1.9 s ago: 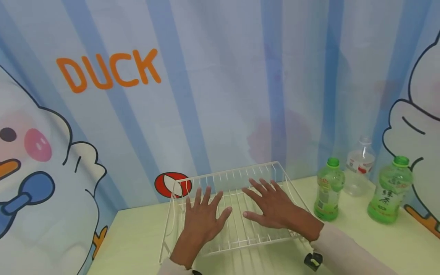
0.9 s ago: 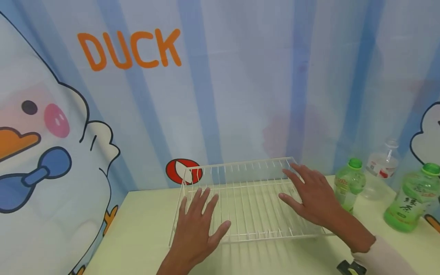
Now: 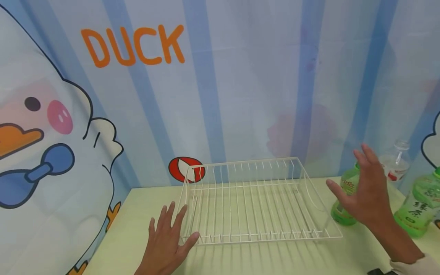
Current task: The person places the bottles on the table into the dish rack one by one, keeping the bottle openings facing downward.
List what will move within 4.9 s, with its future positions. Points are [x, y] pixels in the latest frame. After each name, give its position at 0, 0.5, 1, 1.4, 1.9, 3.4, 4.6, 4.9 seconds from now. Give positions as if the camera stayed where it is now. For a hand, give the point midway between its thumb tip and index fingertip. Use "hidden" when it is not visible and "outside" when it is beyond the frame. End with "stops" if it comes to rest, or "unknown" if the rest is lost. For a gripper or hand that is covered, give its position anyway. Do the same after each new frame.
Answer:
green tea bottle: [348, 193] [348, 193] [348, 193] [353, 193] [353, 194] [339, 182] [297, 177] [289, 179]
right hand: [332, 164] [343, 174] [346, 183] [340, 193] [338, 194] [328, 185] [301, 177] [295, 177]

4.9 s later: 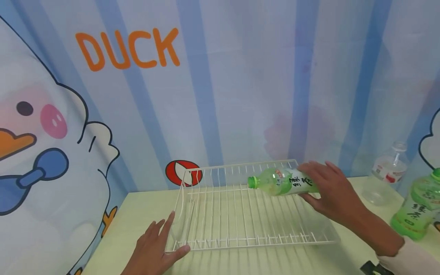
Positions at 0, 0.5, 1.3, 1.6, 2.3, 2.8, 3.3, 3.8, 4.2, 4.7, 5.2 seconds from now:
green tea bottle: [286, 182] [275, 185] [270, 188] [271, 186] [261, 191] [256, 198] [254, 197] [252, 197] [254, 198] [262, 197] [279, 188]
left hand: [185, 222] [183, 223] [184, 221] [188, 216] [229, 204] [237, 203] [233, 205] [230, 204] [232, 206] [231, 217] [199, 230]
right hand: [293, 179] [283, 179] [277, 180] [276, 179] [266, 182] [258, 189] [256, 190] [274, 173] [268, 177] [277, 170] [288, 164]

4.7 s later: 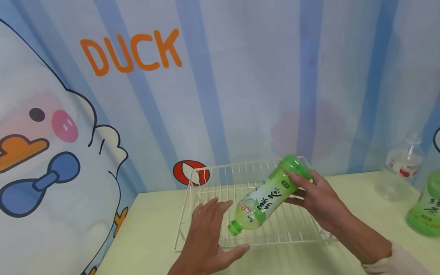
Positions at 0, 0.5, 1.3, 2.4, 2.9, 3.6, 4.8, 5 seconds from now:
green tea bottle: [269, 195] [286, 186] [302, 168] [286, 172] [284, 173] stops
left hand: [238, 216] [207, 228] [195, 222] stops
right hand: [283, 167] [295, 161] [303, 144] [281, 147] [277, 148] [278, 149] [316, 162] [319, 167]

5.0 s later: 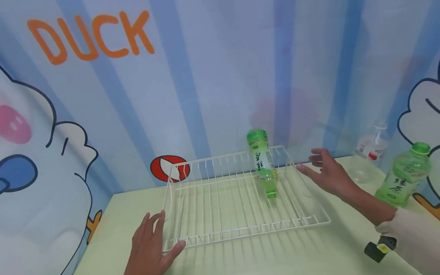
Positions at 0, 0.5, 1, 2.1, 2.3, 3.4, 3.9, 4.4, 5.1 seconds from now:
green tea bottle: [404, 176] [404, 176] [404, 176] [402, 177] [400, 177] [377, 161] [347, 158] [325, 157] [306, 157]
right hand: [298, 156] [329, 158] [383, 167] [381, 183] [378, 185] [356, 172] [332, 171] [315, 169] [302, 168]

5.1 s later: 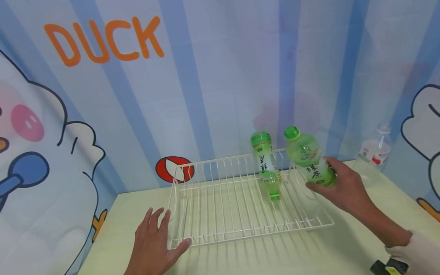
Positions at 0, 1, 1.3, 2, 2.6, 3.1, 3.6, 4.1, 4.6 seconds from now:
green tea bottle: [310, 159] [279, 173] [270, 182] [258, 195] [257, 197] [260, 194] [259, 192] [261, 191] [266, 189]
left hand: [183, 219] [204, 205] [213, 201] [223, 201] [223, 207] [221, 205] [220, 205] [223, 208] [211, 213]
right hand: [306, 170] [289, 172] [283, 176] [273, 185] [270, 186] [275, 176] [278, 172] [279, 168] [281, 162]

